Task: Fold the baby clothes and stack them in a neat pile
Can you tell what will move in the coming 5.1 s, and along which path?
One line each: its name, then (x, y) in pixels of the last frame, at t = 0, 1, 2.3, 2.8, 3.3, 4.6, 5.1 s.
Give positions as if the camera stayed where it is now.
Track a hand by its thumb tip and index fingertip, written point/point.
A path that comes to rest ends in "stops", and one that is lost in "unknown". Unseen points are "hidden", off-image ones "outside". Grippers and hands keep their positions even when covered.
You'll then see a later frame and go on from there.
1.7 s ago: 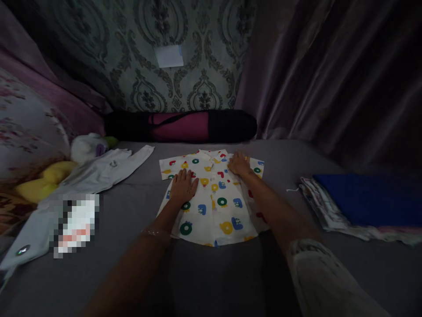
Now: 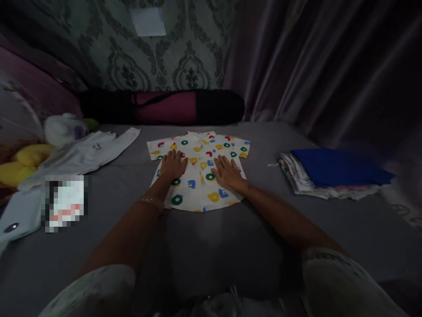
left hand: (186, 159)/(179, 152) (239, 148)/(237, 147) (226, 131)/(224, 130) unknown
right hand: (213, 170)/(215, 160) (240, 170)/(239, 175) (237, 182)/(232, 174) (231, 191)/(219, 175) (233, 189)/(221, 174) (215, 171)/(216, 165) (210, 141)/(216, 136)

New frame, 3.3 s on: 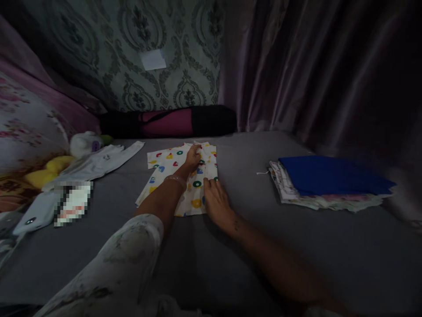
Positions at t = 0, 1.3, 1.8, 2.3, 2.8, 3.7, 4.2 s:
right hand: (213, 194)/(203, 180) (201, 178)/(205, 173) (201, 151)/(208, 146) (201, 153)/(209, 148) (188, 155)/(192, 149) (203, 154)/(209, 150) (203, 167)/(209, 159)

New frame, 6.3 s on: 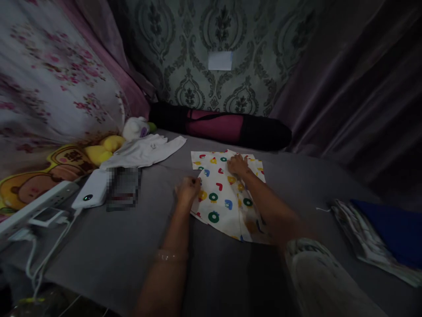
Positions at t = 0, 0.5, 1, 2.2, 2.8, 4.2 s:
white baby shirt with colorful letters: (226, 194) (228, 189) (229, 189) (241, 195) stops
left hand: (199, 179)/(198, 184) (199, 181)/(200, 185) (199, 185)/(199, 186) (219, 185)/(219, 182) (232, 199)/(225, 185) (234, 202)/(228, 185)
right hand: (227, 161)/(229, 160) (190, 160)/(194, 157) (198, 155)/(197, 156) (243, 162)/(243, 156) (220, 161)/(222, 155) (227, 159)/(230, 154)

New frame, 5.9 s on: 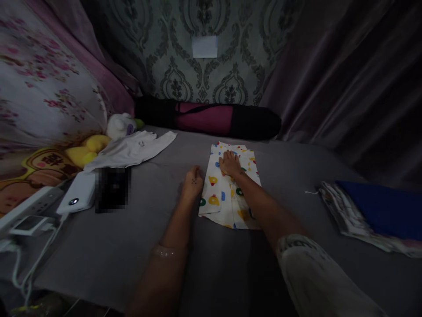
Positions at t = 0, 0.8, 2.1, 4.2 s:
left hand: (199, 171)/(203, 167) (191, 170)/(194, 165) (198, 171)/(202, 167) unknown
right hand: (221, 158)/(225, 153) (205, 161)/(210, 153) (207, 191)/(209, 178) (269, 224)/(253, 216)

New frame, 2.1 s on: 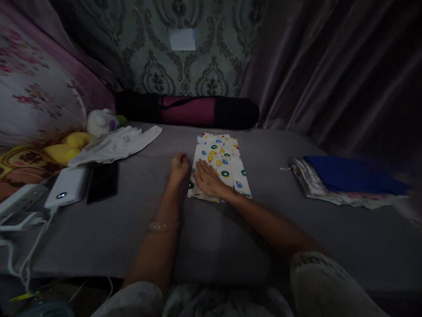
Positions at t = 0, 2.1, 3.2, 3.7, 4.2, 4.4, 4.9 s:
right hand: (194, 173)/(197, 163) (250, 195)/(237, 191) (244, 173)/(244, 167) (245, 171)/(244, 168) (218, 178)/(215, 167) (219, 179)/(214, 169) (221, 176)/(217, 166)

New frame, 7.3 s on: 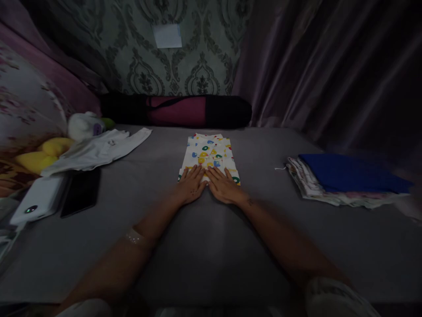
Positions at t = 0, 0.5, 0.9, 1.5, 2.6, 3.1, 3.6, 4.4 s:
white baby shirt with colorful letters: (209, 160) (209, 160) (209, 160) (210, 157) (210, 181) (211, 168) stops
left hand: (206, 181)/(204, 169) (205, 180)/(200, 168) (206, 187)/(205, 178) (202, 180)/(201, 178) (174, 205)/(183, 200) (184, 160)/(187, 162) (188, 153)/(187, 153) (187, 154)/(185, 156)
right hand: (210, 182)/(207, 170) (213, 179)/(214, 168) (211, 185)/(210, 170) (229, 177)/(219, 172) (257, 208)/(238, 200) (237, 164)/(234, 166) (232, 155)/(232, 154) (233, 157)/(234, 157)

